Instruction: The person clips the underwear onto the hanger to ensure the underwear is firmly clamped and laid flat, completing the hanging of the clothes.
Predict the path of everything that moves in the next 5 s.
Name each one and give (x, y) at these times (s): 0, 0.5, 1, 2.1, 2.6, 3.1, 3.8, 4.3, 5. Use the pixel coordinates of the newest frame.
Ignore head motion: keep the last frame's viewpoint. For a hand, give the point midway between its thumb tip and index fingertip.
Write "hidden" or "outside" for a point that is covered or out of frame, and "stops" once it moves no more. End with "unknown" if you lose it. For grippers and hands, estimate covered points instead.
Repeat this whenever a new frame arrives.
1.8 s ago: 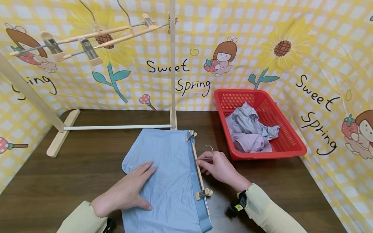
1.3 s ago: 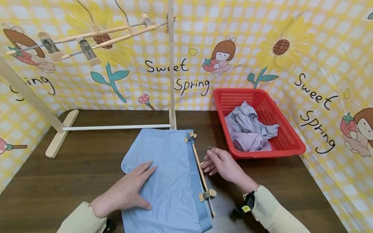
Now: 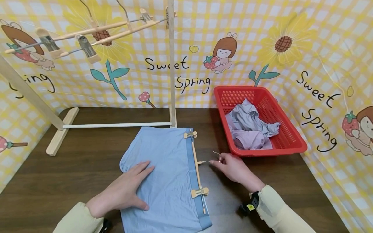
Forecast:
right hand: (209, 164) (207, 168) (194, 147) (188, 135) (189, 130) (187, 132) (187, 130) stops

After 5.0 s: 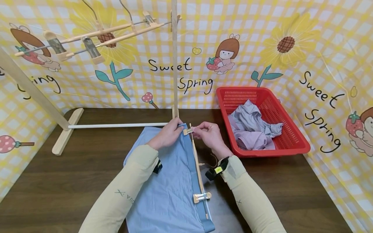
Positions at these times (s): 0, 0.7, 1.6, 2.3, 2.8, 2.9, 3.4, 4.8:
light blue boxer underwear: (167, 180) (167, 180) (163, 180) (155, 174) (156, 177) (156, 177) (158, 165) (158, 165)
wooden clip hanger: (198, 168) (199, 166) (199, 168) (191, 164) stops
left hand: (177, 126) (172, 129) (134, 130) (129, 114) (133, 123) (133, 123) (136, 122) (166, 171)
right hand: (187, 129) (187, 127) (188, 131) (185, 129) (185, 132) (186, 131) (188, 131) (194, 178)

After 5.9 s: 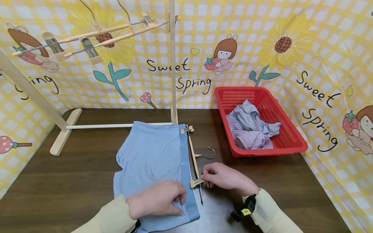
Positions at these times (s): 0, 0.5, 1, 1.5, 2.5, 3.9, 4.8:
left hand: (176, 206) (186, 219) (186, 214) (187, 202) (180, 198) (181, 192) (183, 193)
right hand: (196, 178) (192, 181) (195, 187) (196, 186) (197, 186) (196, 177) (195, 178)

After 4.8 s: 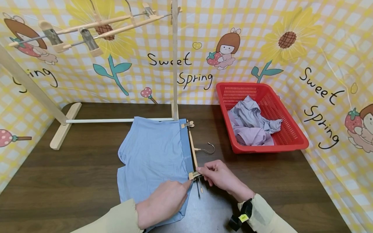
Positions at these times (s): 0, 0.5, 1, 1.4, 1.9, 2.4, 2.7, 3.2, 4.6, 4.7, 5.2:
light blue boxer underwear: (154, 166) (154, 166) (154, 166) (157, 166) (159, 166) (159, 163) (158, 163) (157, 162) (154, 175) (153, 180) (143, 156)
wooden clip hanger: (194, 154) (192, 155) (192, 155) (195, 153) (195, 153) (195, 153) (192, 154) (188, 153) (159, 139) (156, 136) (138, 125)
left hand: (184, 189) (186, 190) (189, 187) (191, 186) (193, 187) (191, 173) (188, 163) (183, 159) (153, 146) (150, 144) (132, 135)
right hand: (196, 174) (193, 175) (190, 175) (188, 164) (188, 152) (186, 150) (186, 154) (189, 153) (182, 117) (181, 114) (181, 93)

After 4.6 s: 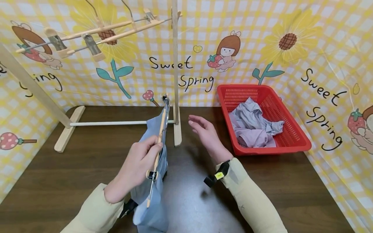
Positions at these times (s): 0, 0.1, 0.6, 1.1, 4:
light blue boxer underwear: (155, 176) (154, 181) (145, 157) (127, 154) hidden
wooden clip hanger: (160, 140) (157, 138) (139, 127) (117, 116) hidden
left hand: (154, 148) (152, 146) (134, 137) (110, 132) unknown
right hand: (183, 119) (182, 116) (182, 96) (174, 75) (166, 73)

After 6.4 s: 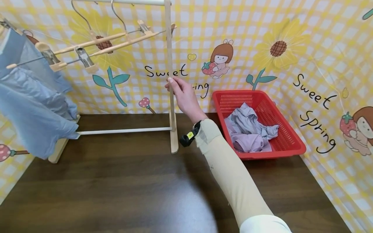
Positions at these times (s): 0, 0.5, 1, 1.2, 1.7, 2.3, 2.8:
right hand: (162, 80) (162, 80) (162, 80) (162, 79) (163, 79) (177, 73) (196, 70)

